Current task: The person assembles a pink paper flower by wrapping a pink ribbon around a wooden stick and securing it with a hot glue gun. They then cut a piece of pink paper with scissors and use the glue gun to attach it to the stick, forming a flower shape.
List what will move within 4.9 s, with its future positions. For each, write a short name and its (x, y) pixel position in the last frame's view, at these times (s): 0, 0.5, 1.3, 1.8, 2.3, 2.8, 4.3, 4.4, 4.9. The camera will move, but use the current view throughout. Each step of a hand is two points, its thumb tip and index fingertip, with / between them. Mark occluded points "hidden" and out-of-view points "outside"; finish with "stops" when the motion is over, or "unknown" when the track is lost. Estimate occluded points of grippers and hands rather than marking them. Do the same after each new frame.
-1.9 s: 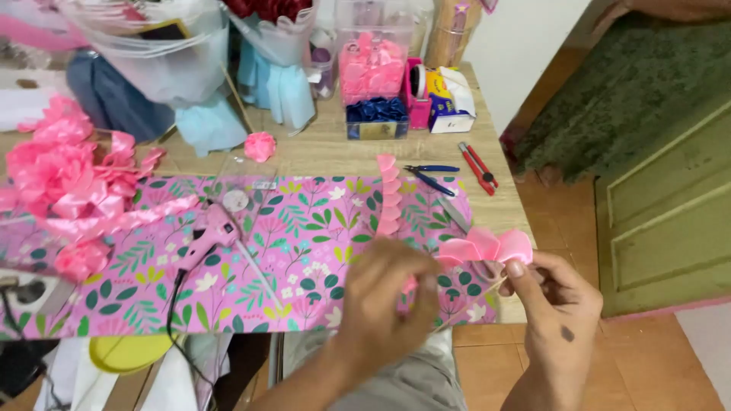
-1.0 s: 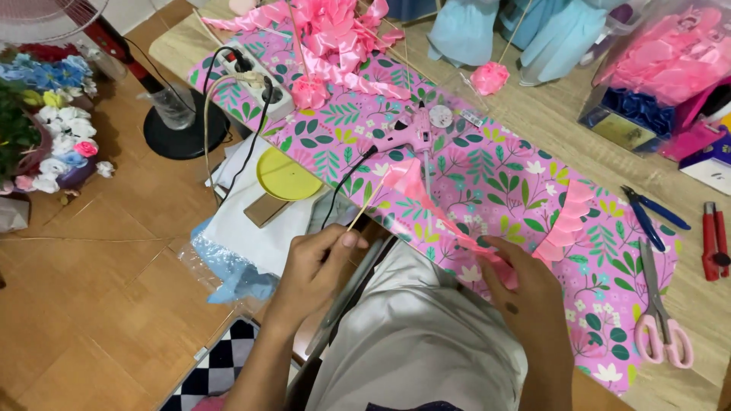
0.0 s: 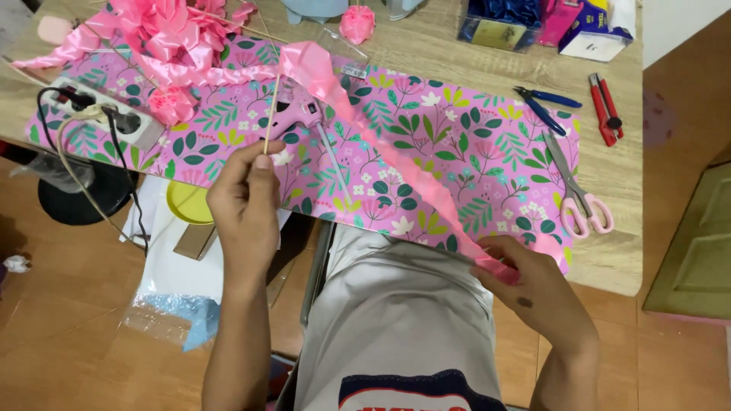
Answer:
pink ribbon petal strip on a wooden stick: (348, 114) (472, 138) (473, 161) (519, 164) (331, 327) (281, 321) (384, 232) (391, 234) (408, 234)
left hand: (263, 158)/(281, 148) (354, 180)/(355, 146) (434, 249)/(433, 265) (457, 265)/(437, 279) (291, 318)/(350, 281) (241, 316)/(262, 330) (385, 243)/(387, 248) (394, 244)/(396, 244) (407, 244)/(407, 246)
right hand: (475, 273)/(476, 246) (613, 210)/(636, 172) (598, 249)/(592, 241) (455, 219)/(465, 186) (373, 284)/(378, 305) (321, 264)/(327, 287) (411, 253)/(397, 253) (418, 256)/(404, 251) (443, 261)/(424, 271)

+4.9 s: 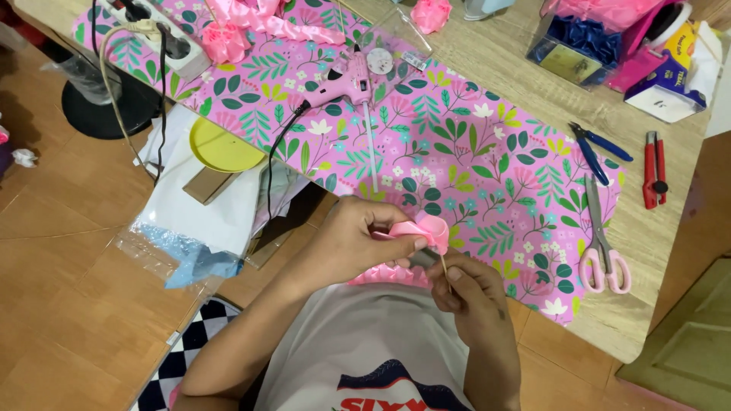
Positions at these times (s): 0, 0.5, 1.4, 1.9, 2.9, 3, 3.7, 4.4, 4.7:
pink ribbon petal strip on a wooden stick: (425, 233) (425, 236) (420, 245) (417, 248) (423, 243) (425, 242) (547, 248) (534, 255) (529, 254)
left hand: (423, 242)/(422, 244) (429, 248)/(426, 249) (436, 260)/(435, 254) (431, 261)/(435, 256) (423, 255)/(428, 242) (429, 252)/(426, 251) (486, 275)/(509, 264) (457, 246)/(459, 243) (457, 247)/(461, 246)
right hand: (451, 269)/(429, 274) (454, 267)/(441, 273) (437, 268)/(442, 269) (439, 274)/(433, 282) (433, 265)/(440, 267) (435, 265)/(440, 266) (553, 257)/(548, 271) (522, 258)/(510, 272) (514, 257)/(497, 265)

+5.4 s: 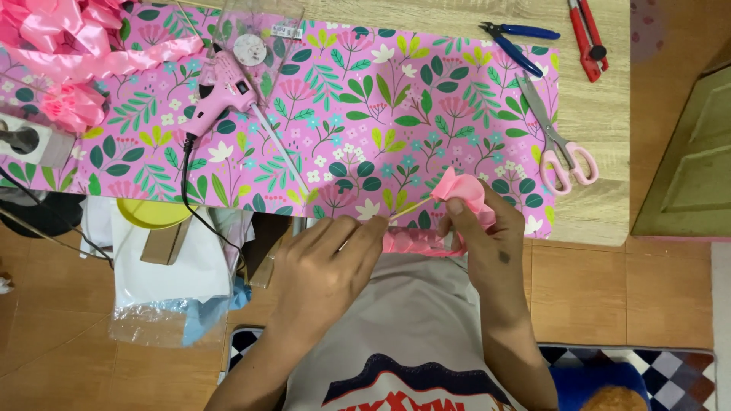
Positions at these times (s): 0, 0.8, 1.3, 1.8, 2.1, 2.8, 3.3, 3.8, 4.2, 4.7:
pink ribbon petal strip on a wooden stick: (457, 194) (461, 193) (454, 179) (487, 184) (506, 191) (542, 205) (536, 202) (544, 201) (547, 193) (522, 175)
left hand: (377, 225)/(381, 222) (379, 228)/(385, 226) (371, 201)/(377, 201) (412, 208)/(421, 203) (433, 221)/(434, 221) (458, 222)/(453, 224) (458, 208)/(451, 205) (458, 206)/(448, 204) (449, 202)/(457, 198) (427, 192)/(427, 190)
right hand: (451, 198)/(443, 212) (455, 195)/(446, 199) (453, 193)/(444, 183) (478, 197)/(470, 180) (493, 197)/(483, 194) (512, 208)/(518, 208) (511, 208)/(501, 192) (521, 206)/(513, 208) (520, 192)/(515, 195) (505, 198)/(509, 213)

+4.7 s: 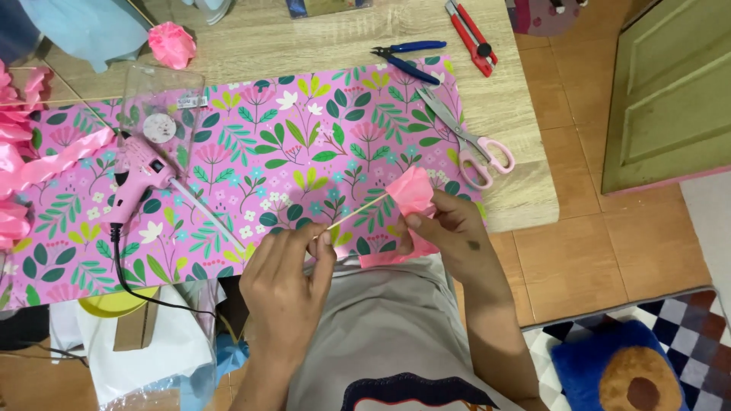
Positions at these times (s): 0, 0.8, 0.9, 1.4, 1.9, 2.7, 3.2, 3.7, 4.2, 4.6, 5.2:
pink ribbon petal strip on a wooden stick: (410, 194) (417, 210) (421, 215) (422, 237) (422, 236) (406, 205) (517, 206) (583, 198) (709, 63) (648, 16) (715, 230)
left hand: (322, 233)/(322, 231) (333, 251)/(334, 249) (338, 256)/(339, 256) (341, 256)/(334, 273) (345, 258)/(344, 265) (330, 240)/(336, 233) (404, 236)/(415, 227) (480, 233)/(498, 198) (422, 230)/(433, 211) (363, 223)/(370, 207) (328, 190)/(321, 170)
right hand: (405, 217)/(414, 230) (403, 224)/(394, 197) (404, 229)/(397, 202) (410, 256)/(406, 222) (412, 245)/(405, 236) (407, 226)/(398, 191) (629, 215)/(663, 198) (511, 223)/(499, 208) outside (655, 96)/(644, 71) (712, 236)/(709, 229)

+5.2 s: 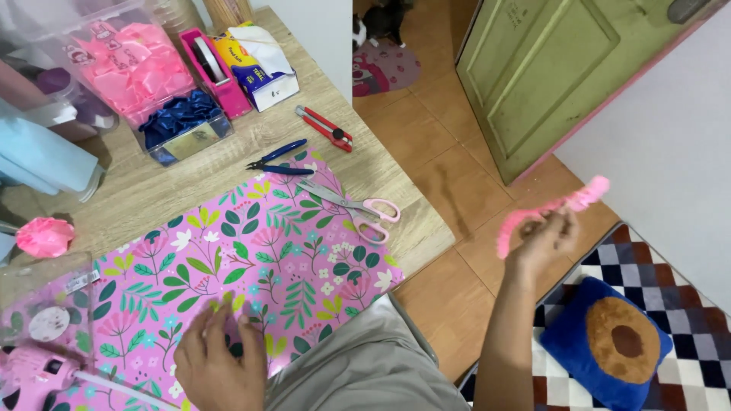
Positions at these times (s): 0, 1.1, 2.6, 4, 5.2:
pink ribbon petal strip on a wooden stick: (560, 205) (461, 193) (61, 400) outside outside
left hand: (238, 316)/(224, 301) (245, 313)/(232, 302) (158, 385)/(181, 359) outside (245, 297)/(214, 275)
right hand: (561, 211)/(556, 207) (456, 216)/(449, 205) outside (345, 278)/(327, 257) (267, 285)/(248, 257)

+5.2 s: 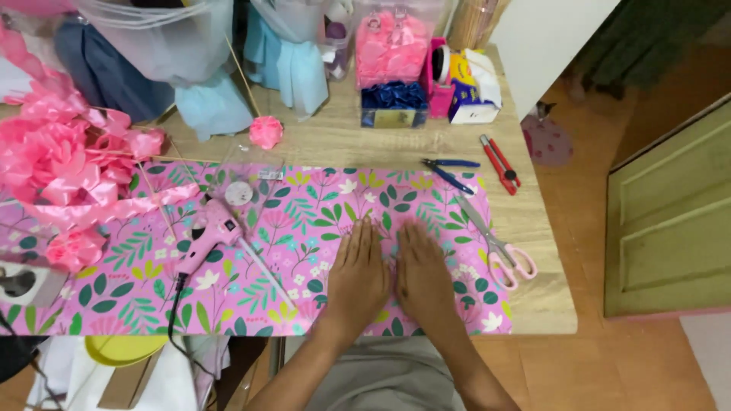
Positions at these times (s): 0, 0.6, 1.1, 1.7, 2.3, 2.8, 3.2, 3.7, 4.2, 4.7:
clear plastic container of pink petals: (393, 43) (393, 43) (393, 43) (414, 34) (439, 169) (448, 259) (413, 209) (365, 146) (369, 157) (365, 163)
left hand: (385, 258)/(376, 226) (382, 266)/(371, 233) (398, 228)/(380, 252) (385, 46)/(402, 28) (430, 220)/(440, 225) (427, 348)/(438, 347) (355, 203)/(357, 192) (338, 153)/(313, 137) (339, 162)/(318, 149) (358, 264)/(350, 245)
right hand: (400, 260)/(399, 230) (405, 258)/(413, 229) (395, 260)/(398, 236) (407, 258)/(407, 238) (488, 259)/(488, 236) (531, 251)/(491, 209) (461, 174)/(433, 146) (405, 154)/(406, 127) (407, 170)/(409, 143) (396, 258)/(416, 218)

